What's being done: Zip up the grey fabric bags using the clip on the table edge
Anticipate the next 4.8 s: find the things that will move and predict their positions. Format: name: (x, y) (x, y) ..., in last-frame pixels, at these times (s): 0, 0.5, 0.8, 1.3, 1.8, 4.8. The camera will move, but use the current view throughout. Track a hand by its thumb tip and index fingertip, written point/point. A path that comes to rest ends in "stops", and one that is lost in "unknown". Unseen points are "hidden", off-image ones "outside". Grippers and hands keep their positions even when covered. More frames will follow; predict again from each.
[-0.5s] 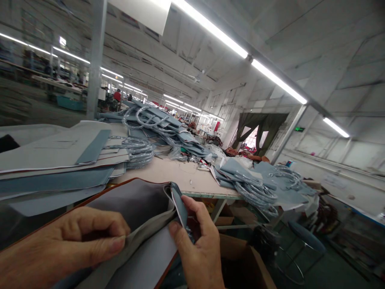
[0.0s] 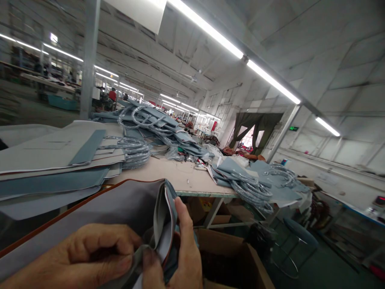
grey fabric bag with blue zipper: (123, 225) (123, 241) (129, 224) (129, 218) stops
left hand: (132, 256)/(123, 270) (103, 196)/(106, 199) (119, 161)/(123, 167) unknown
right hand: (148, 259)/(179, 202) (180, 224)/(181, 190) (213, 180)/(209, 159) unknown

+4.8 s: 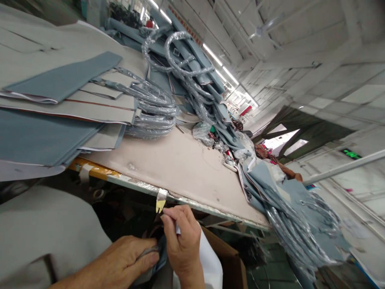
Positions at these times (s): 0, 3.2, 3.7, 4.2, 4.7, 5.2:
grey fabric bag with blue zipper: (102, 253) outside (140, 287) (144, 282) (137, 274) (139, 251)
left hand: (160, 251)/(151, 272) (146, 251)/(135, 252) (155, 233)/(136, 242) (158, 239)/(137, 251) (155, 224)/(139, 234) (155, 213)/(140, 220)
right hand: (171, 215)/(162, 215) (248, 278)/outside (203, 236)/(191, 242) (202, 232)/(190, 233) (167, 236)/(175, 245) (160, 224)/(171, 231)

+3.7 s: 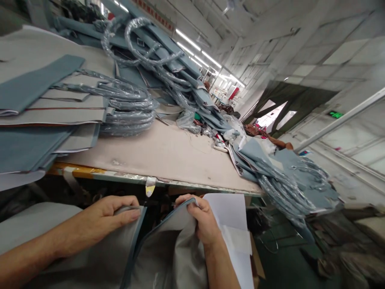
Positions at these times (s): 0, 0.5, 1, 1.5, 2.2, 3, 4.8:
grey fabric bag with blue zipper: (135, 253) (138, 248) (131, 245) (133, 229) (134, 225) (137, 224) (140, 218)
left hand: (143, 211)/(131, 224) (145, 215)/(132, 230) (144, 206)/(133, 218) (144, 198)/(132, 207) (146, 200)/(135, 210) (148, 197)/(138, 208) unknown
right hand: (185, 204)/(179, 213) (184, 202)/(178, 207) (153, 211)/(166, 219) (148, 204)/(162, 210) (145, 203)/(159, 207) (144, 198)/(158, 204) (155, 183)/(162, 193)

